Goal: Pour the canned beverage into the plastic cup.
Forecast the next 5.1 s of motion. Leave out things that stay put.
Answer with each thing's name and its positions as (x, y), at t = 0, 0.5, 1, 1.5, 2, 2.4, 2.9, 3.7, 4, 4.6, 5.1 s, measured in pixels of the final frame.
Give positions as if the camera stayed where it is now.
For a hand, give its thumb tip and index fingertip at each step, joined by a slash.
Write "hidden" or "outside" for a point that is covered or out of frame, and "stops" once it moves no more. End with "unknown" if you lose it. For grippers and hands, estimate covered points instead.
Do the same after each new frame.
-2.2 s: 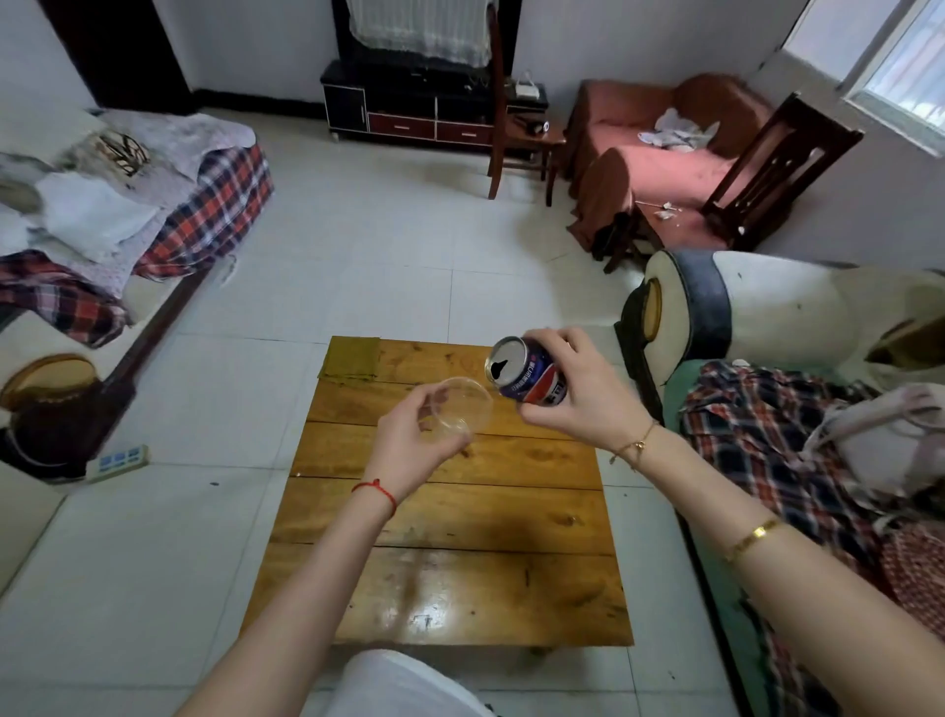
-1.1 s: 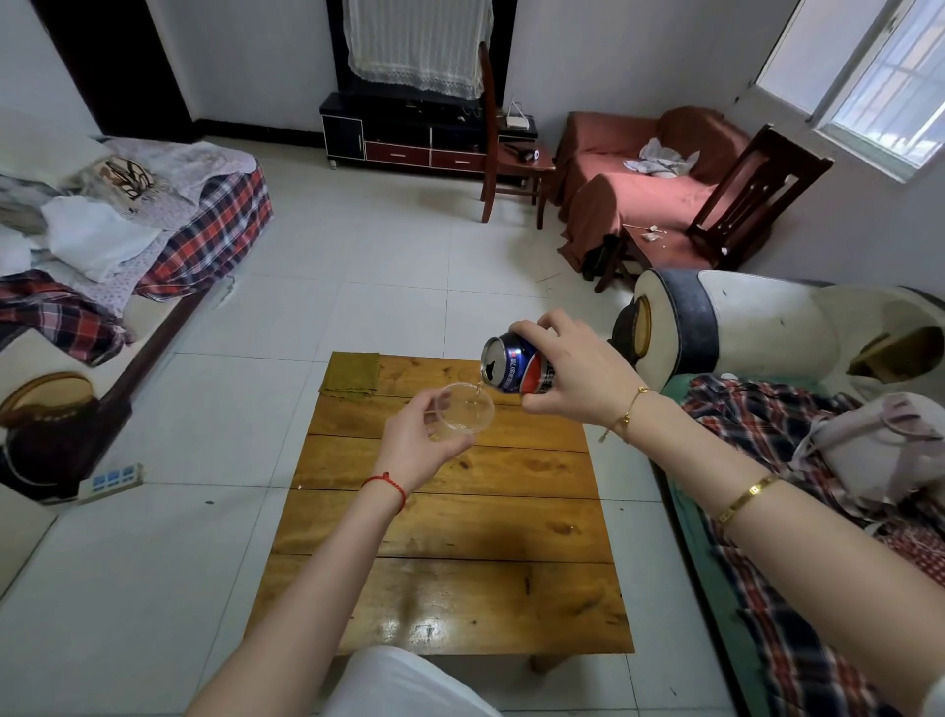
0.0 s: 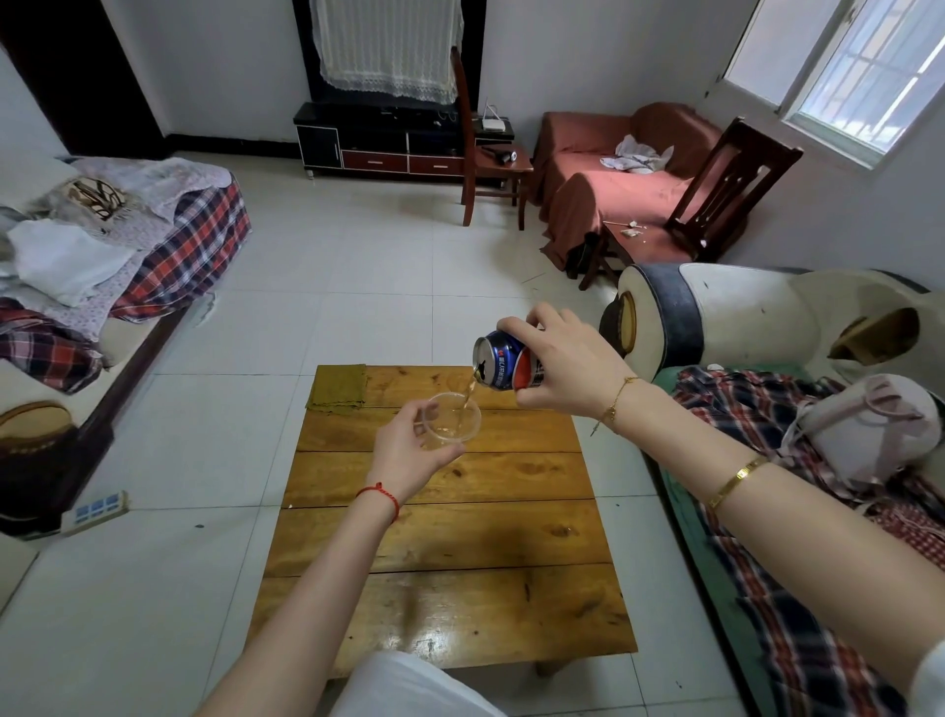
blue Pepsi can: (509, 361) (502, 360) (496, 360) (493, 365) (489, 372) (488, 373) (483, 375) (481, 378) (486, 377) (489, 377) (494, 377)
clear plastic cup: (447, 421) (442, 421) (434, 422) (429, 427) (427, 434) (426, 436) (427, 436) (427, 436) (428, 435) (433, 437) (440, 436)
left hand: (468, 447)/(438, 404) (461, 448)/(434, 406) (453, 449)/(425, 405) (446, 453)/(419, 408) (445, 461)/(417, 415) (444, 462)/(417, 416) (444, 464)/(416, 418) (444, 463)/(415, 416) (446, 464)/(417, 418) (452, 465)/(422, 417) (456, 464)/(428, 417)
right hand: (514, 392)/(502, 326) (508, 391)/(495, 325) (506, 390)/(489, 327) (499, 395)/(486, 330) (496, 403)/(482, 333) (494, 404)/(483, 335) (491, 407)/(477, 337) (491, 410)/(476, 342) (494, 407)/(480, 340) (495, 408)/(482, 340) (503, 403)/(488, 339)

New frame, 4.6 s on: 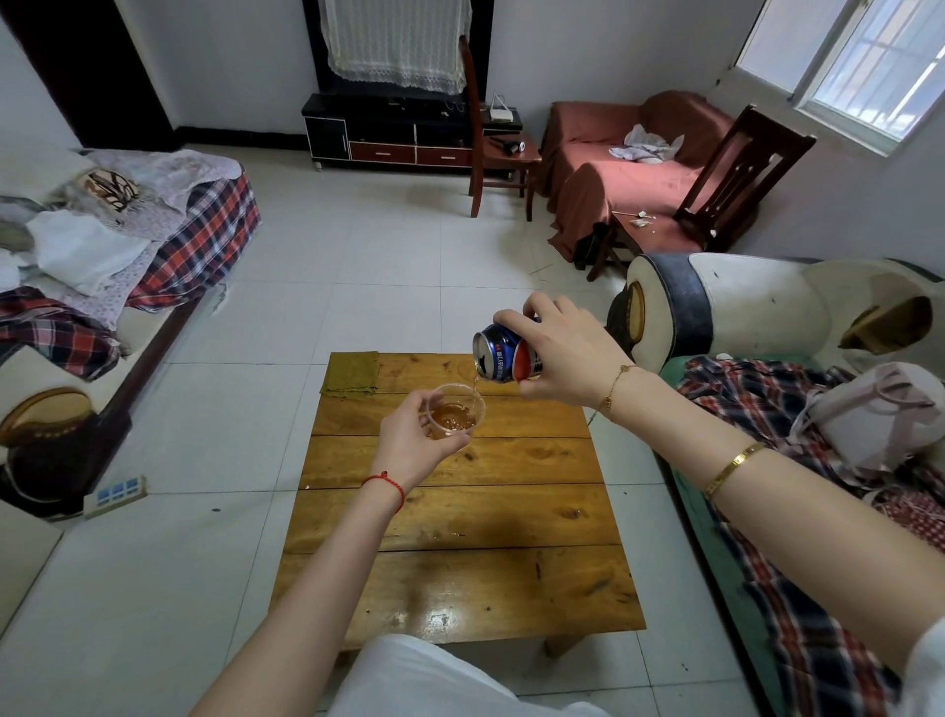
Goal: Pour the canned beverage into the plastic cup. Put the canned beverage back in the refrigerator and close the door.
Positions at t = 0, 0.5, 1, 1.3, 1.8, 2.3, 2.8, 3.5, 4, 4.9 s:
blue Pepsi can: (508, 353) (513, 353) (516, 352) (518, 354) (526, 390) (530, 444) (521, 476) (513, 492) (515, 478) (481, 464)
clear plastic cup: (452, 412) (458, 412) (461, 413) (463, 415) (452, 429) (421, 448) (406, 487) (404, 510) stops
left hand: (471, 439)/(441, 394) (475, 438)/(447, 394) (478, 438)/(450, 393) (480, 439)/(452, 396) (475, 449)/(444, 409) (445, 462)/(416, 429) (428, 495)/(402, 472) (424, 518)/(400, 496) (432, 522)/(417, 526) (454, 479)/(468, 494)
right hand: (514, 383)/(500, 317) (522, 378)/(507, 317) (524, 377)/(510, 317) (529, 379)/(513, 318) (526, 423)/(524, 365) (514, 459)/(530, 424) (502, 486)/(523, 460) (498, 502)/(517, 482) (500, 489)/(520, 463) (488, 479)/(496, 445)

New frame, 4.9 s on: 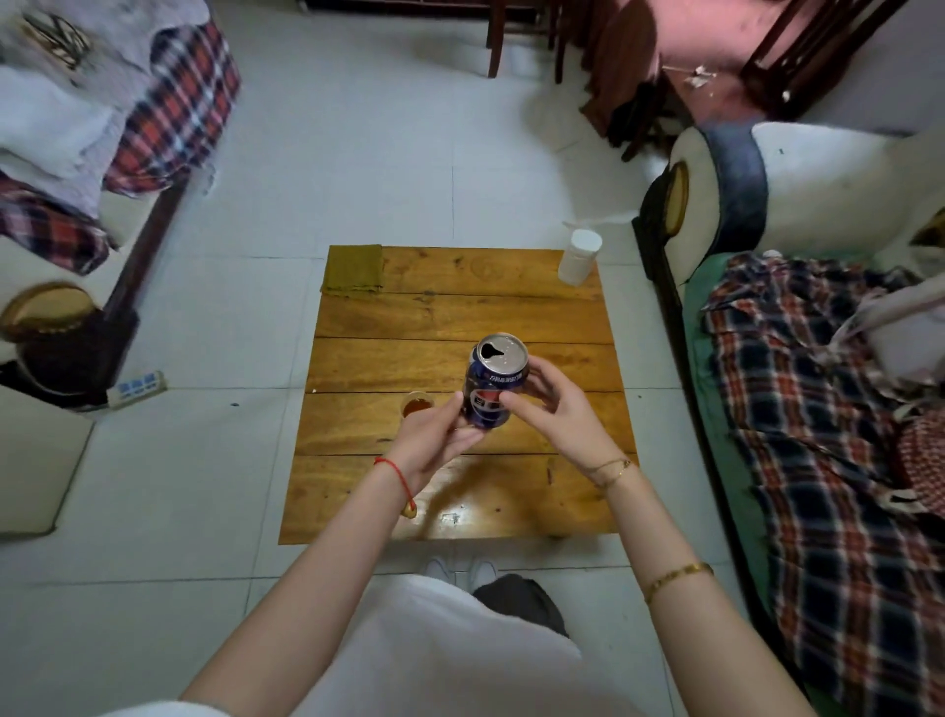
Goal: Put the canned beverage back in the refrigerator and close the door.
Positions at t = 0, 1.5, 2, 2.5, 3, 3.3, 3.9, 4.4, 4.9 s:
blue Pepsi can: (495, 381) outside outside hidden hidden hidden hidden hidden hidden
left hand: (464, 396)/(479, 412) outside outside unknown
right hand: (503, 400)/(513, 360) outside outside unknown

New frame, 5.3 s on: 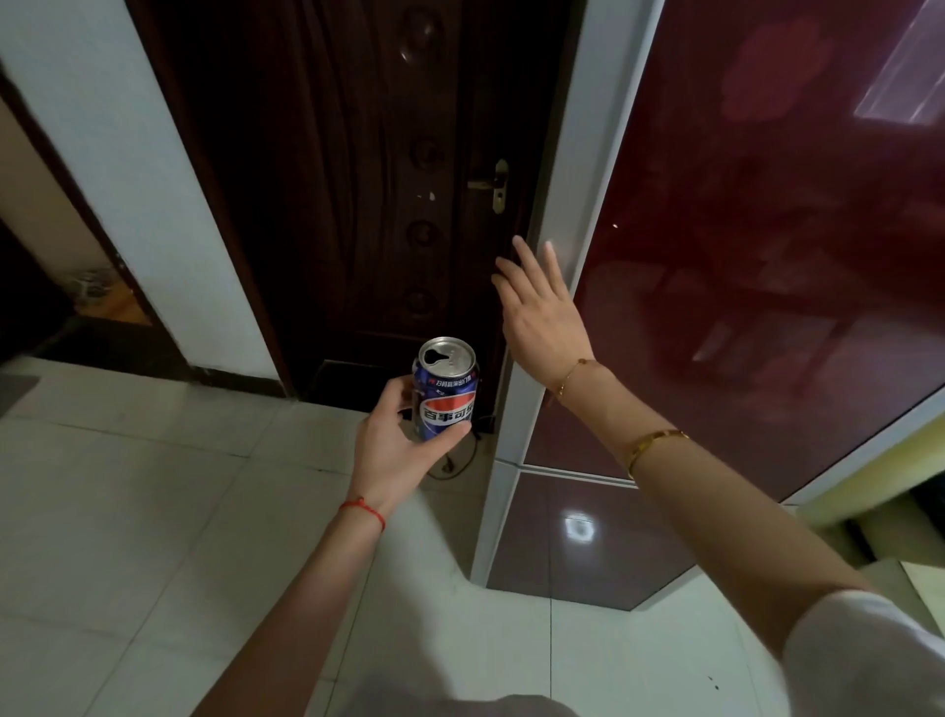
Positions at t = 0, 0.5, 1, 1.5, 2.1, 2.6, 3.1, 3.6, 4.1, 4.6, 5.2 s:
blue Pepsi can: (444, 389) (441, 401) (432, 431) (462, 471) (573, 544) (743, 697) outside outside outside hidden outside
dark red upper refrigerator door: (746, 251) (750, 259) (776, 262) (843, 299) (875, 389) outside outside outside outside outside outside
left hand: (468, 429)/(432, 386) (461, 445)/(427, 398) (452, 480)/(420, 427) (480, 530)/(452, 459) (577, 614)/(558, 515) outside/(723, 666) outside outside outside outside outside
right hand: (513, 308)/(505, 274) (523, 340)/(527, 308) (524, 346)/(530, 315) (558, 430)/(553, 402) (707, 603)/(788, 587) outside outside outside outside outside outside

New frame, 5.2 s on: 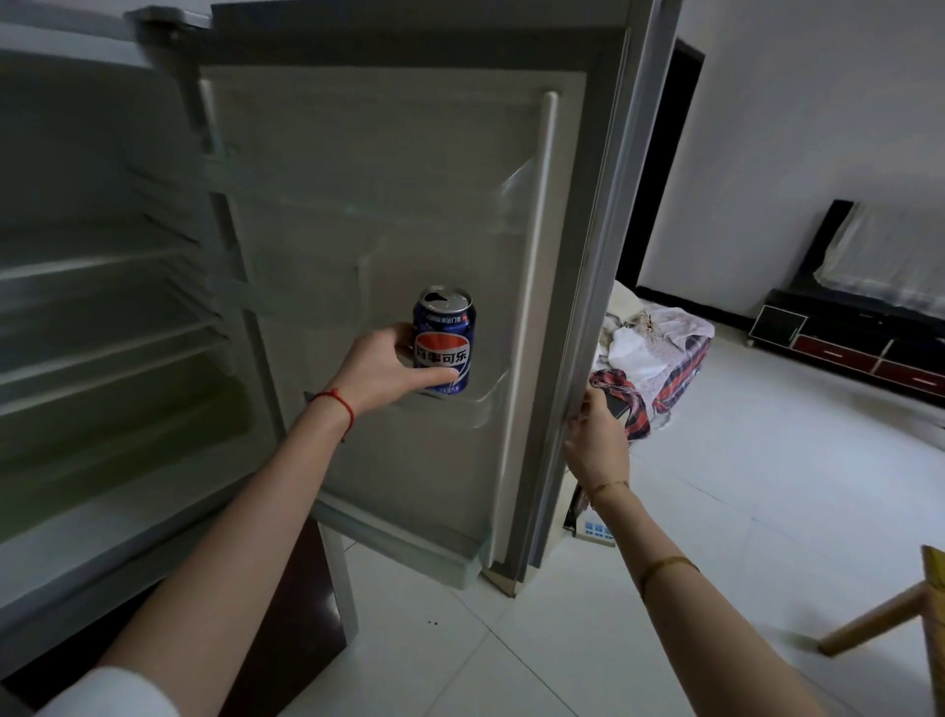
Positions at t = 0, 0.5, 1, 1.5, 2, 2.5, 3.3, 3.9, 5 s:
blue Pepsi can: (443, 340) (446, 355) (437, 365) (437, 365) (437, 365) hidden hidden hidden hidden
dark red upper refrigerator door: (421, 296) (415, 299) (416, 299) (410, 333) (329, 395) (134, 428) outside outside outside
left hand: (454, 379)/(437, 344) (464, 382)/(442, 368) (430, 422)/(412, 388) (413, 510)/(384, 449) (260, 588)/(197, 535) (54, 678)/(5, 627) outside outside outside
right hand: (574, 418)/(575, 401) (573, 420)/(574, 401) (574, 431)/(572, 417) (542, 480)/(545, 471) (404, 604)/(421, 545) (161, 703)/(182, 560) outside outside outside

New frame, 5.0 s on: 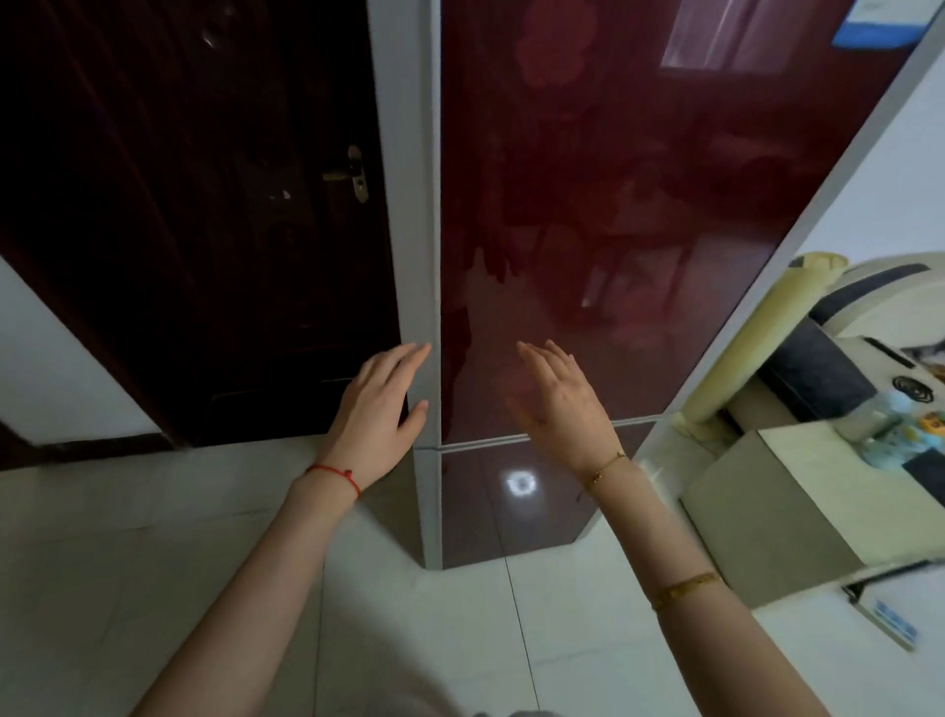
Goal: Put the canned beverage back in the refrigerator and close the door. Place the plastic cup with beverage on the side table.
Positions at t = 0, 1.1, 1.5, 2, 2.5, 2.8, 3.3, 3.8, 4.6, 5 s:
left hand: (425, 396)/(425, 340) outside outside unknown
right hand: (511, 397)/(523, 344) outside unknown

